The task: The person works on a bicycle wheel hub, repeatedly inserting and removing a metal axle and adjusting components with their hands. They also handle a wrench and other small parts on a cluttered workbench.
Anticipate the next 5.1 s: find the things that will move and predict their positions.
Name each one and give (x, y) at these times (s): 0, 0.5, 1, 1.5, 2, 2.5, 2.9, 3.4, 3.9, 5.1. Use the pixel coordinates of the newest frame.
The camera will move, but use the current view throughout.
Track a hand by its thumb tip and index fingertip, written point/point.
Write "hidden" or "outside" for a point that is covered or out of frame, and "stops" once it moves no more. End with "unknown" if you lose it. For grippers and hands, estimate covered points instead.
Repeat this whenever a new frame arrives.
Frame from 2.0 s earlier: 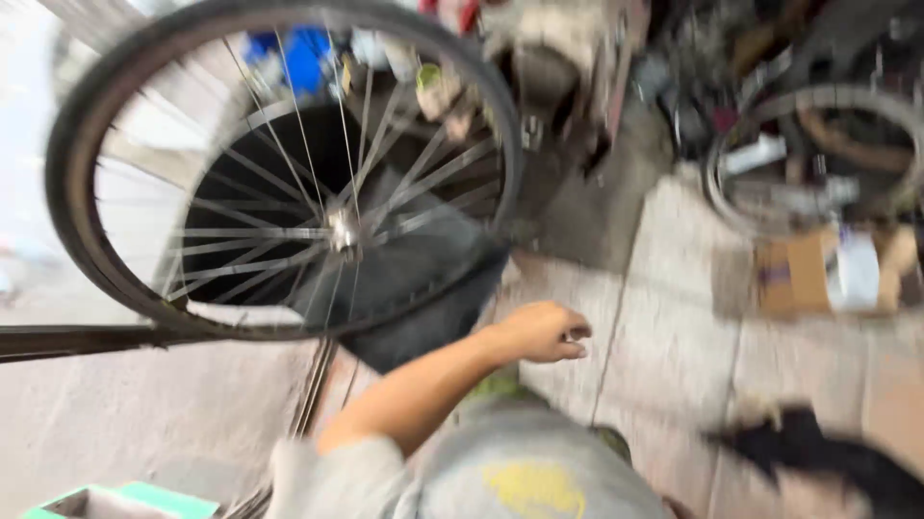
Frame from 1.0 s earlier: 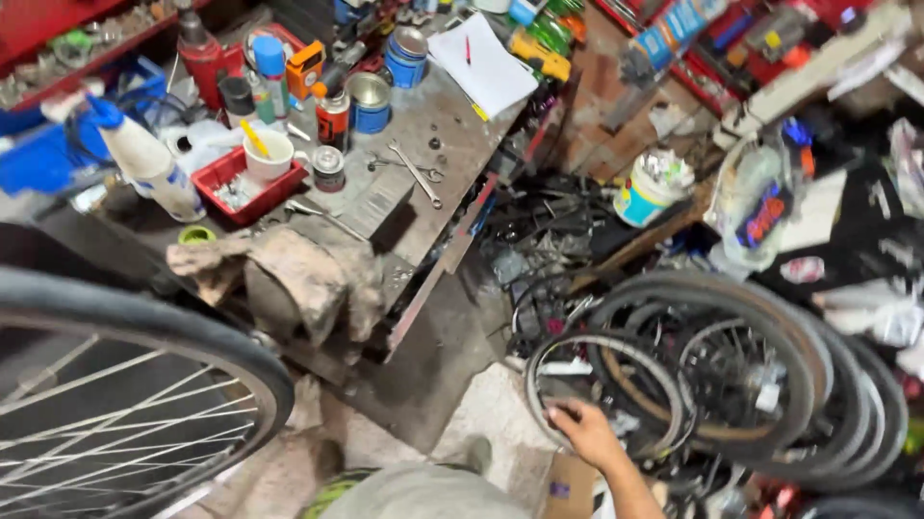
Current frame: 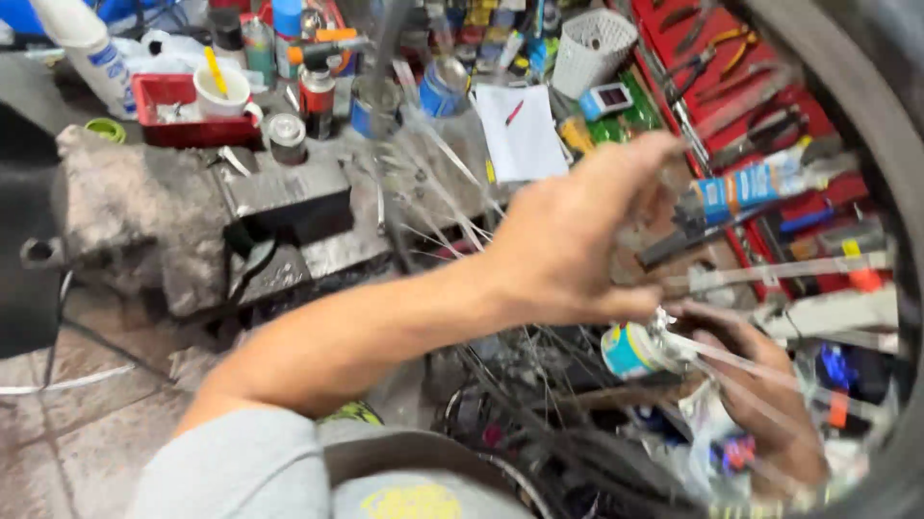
spoked bicycle wheel: (657, 324) (660, 164) (587, 197) (582, 198) (585, 213) (585, 209) (580, 212) (576, 182) (580, 180) (578, 171)
left hand: (658, 298)/(671, 144) (685, 152)/(701, 57) (465, 163)/(458, 161) (456, 228)/(451, 226) (422, 215)/(416, 210) (405, 207)/(405, 209) (471, 181)/(466, 177) (540, 167)/(540, 160) (553, 170)/(549, 156) (542, 171)/(540, 138)
right hand: (698, 331)/(678, 311) (628, 184)/(616, 170) (620, 189)/(608, 174) (621, 177)/(611, 176) (620, 182)/(612, 188) (623, 184)/(611, 189) (621, 184)/(608, 189) (619, 181)/(608, 183) (621, 176)/(609, 182) (616, 166)/(605, 176)

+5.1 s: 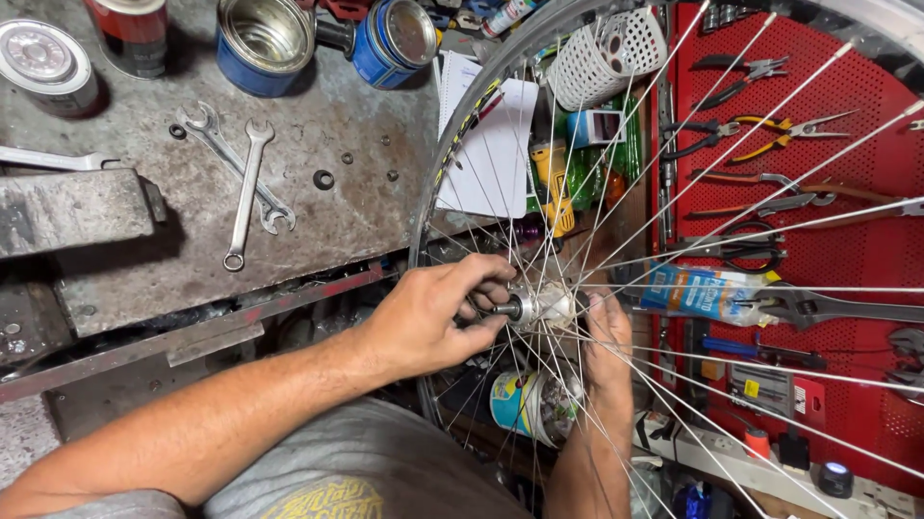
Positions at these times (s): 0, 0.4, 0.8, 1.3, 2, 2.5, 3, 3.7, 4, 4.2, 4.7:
left hand: (499, 321)/(513, 277) (506, 314)/(525, 285) (514, 323)/(511, 306) (466, 315)/(472, 295) (335, 219)/(324, 213) (356, 216)/(347, 214) (357, 156)/(351, 155) (530, 345)/(534, 332) (535, 346)/(538, 333) (540, 347)/(551, 334) (551, 345)/(556, 325)
right hand: (593, 298)/(574, 299) (594, 301)/(581, 294) (591, 314)/(590, 303) (585, 316)/(584, 298) (589, 316)/(577, 298) (590, 313)/(578, 294) (590, 307)/(580, 290) stops

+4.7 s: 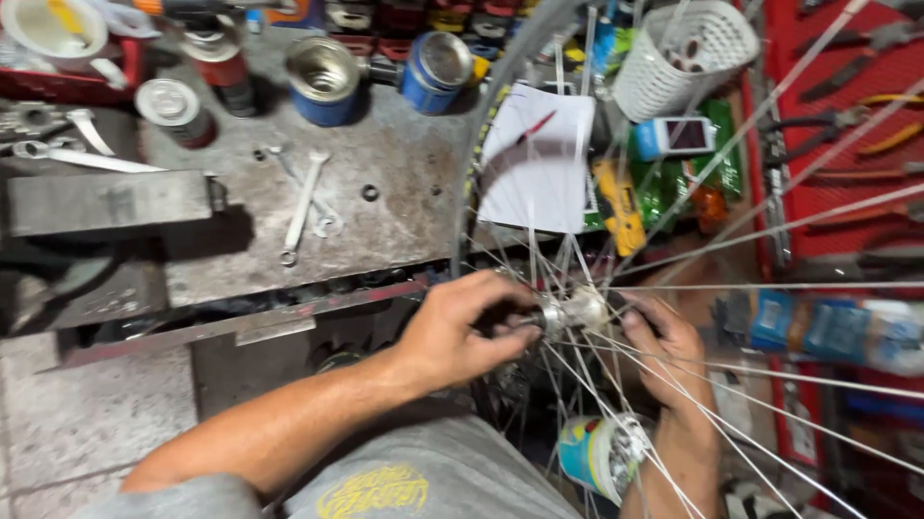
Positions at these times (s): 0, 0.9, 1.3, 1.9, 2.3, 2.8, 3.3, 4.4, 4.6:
spoked bicycle wheel: (573, 311) (571, 307) (577, 312) (554, 303) (541, 292) (545, 293) (560, 316) (539, 317) (537, 312)
left hand: (532, 332)/(535, 308) (531, 340)/(526, 293) (540, 331)/(538, 313) (497, 320)/(503, 292) (483, 299)/(490, 278) (473, 300)/(486, 258) (407, 267)/(408, 254) (423, 146)/(419, 150) (423, 142)/(421, 146)
right hand: (628, 312)/(621, 295) (627, 313)/(622, 291) (627, 321)/(624, 300) (613, 317)/(607, 298) (601, 311)/(598, 297) (608, 319)/(615, 301) (608, 333)/(616, 310) (595, 330)/(596, 317) (597, 323)/(595, 314)

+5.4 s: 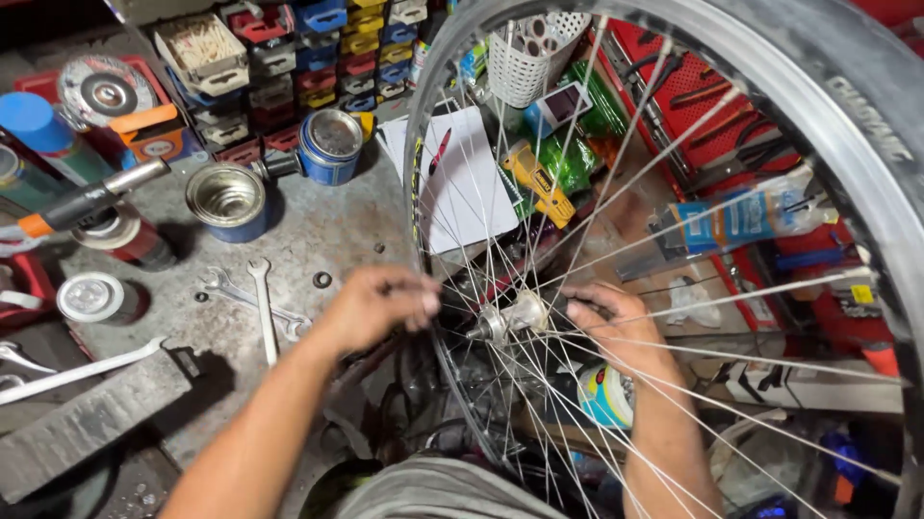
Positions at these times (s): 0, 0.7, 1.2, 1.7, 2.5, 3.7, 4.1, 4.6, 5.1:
spoked bicycle wheel: (514, 316) (498, 313) (494, 312) (491, 314) (493, 315) (505, 312) (516, 311) (515, 313) (503, 315)
small metal axle nut: (432, 301) (449, 329) (444, 329) (440, 334) hidden hidden hidden hidden hidden
left hand: (434, 301)/(436, 286) (445, 334)/(447, 319) (440, 338)/(439, 320) (437, 346)/(439, 333) (438, 345)/(444, 333) (457, 372)/(464, 354) (457, 362)/(478, 344) (462, 367)/(477, 352) (453, 350)/(454, 326)
right hand: (568, 307)/(563, 294) (553, 303)/(550, 290) (552, 301)/(547, 290) (550, 301)/(545, 288) (550, 301)/(547, 287) (570, 302)/(568, 285) (575, 302)/(576, 286) (574, 306)/(572, 289) (560, 303)/(560, 290)

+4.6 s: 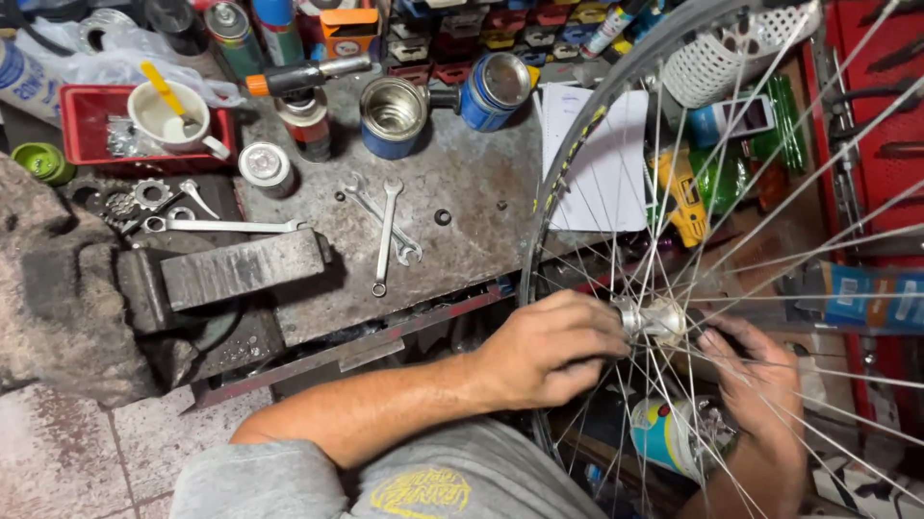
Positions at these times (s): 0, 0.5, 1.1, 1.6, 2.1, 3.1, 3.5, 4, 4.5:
left hand: (598, 351)/(622, 342) (594, 331)/(604, 308) (590, 329)/(598, 314) (589, 327)/(613, 321) (597, 331)/(611, 322) (602, 325)/(612, 309) (603, 330)/(615, 313) (598, 328)/(606, 312) (591, 326)/(600, 308)

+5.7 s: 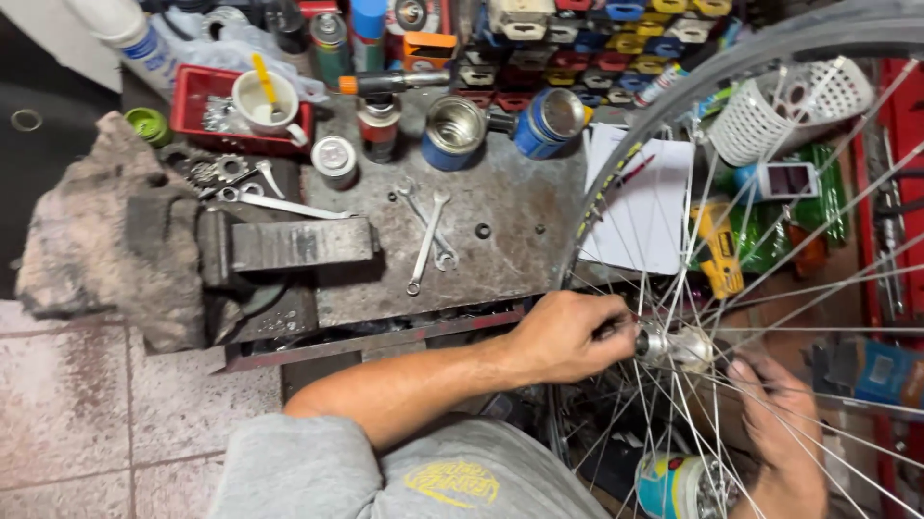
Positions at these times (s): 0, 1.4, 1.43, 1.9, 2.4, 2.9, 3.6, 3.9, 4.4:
spoked bicycle wheel: (676, 347) (659, 345) (659, 346) (649, 347) (647, 344) (649, 342) (646, 344) (654, 354) (656, 353)
left hand: (632, 331)/(620, 335) (619, 349)/(614, 330) (617, 341)/(611, 330) (611, 346)/(611, 331) (612, 339)/(616, 323) (614, 333)/(619, 323) (609, 332)/(598, 332) (614, 349)/(607, 332) (603, 324)/(618, 320)
right hand: (734, 367)/(733, 353) (721, 360)/(719, 354) (721, 361)/(719, 354) (708, 365)/(704, 356) (702, 364)/(697, 352) (703, 362)/(697, 350) (703, 366)/(698, 354) (709, 374)/(705, 364) (708, 371)/(703, 360)

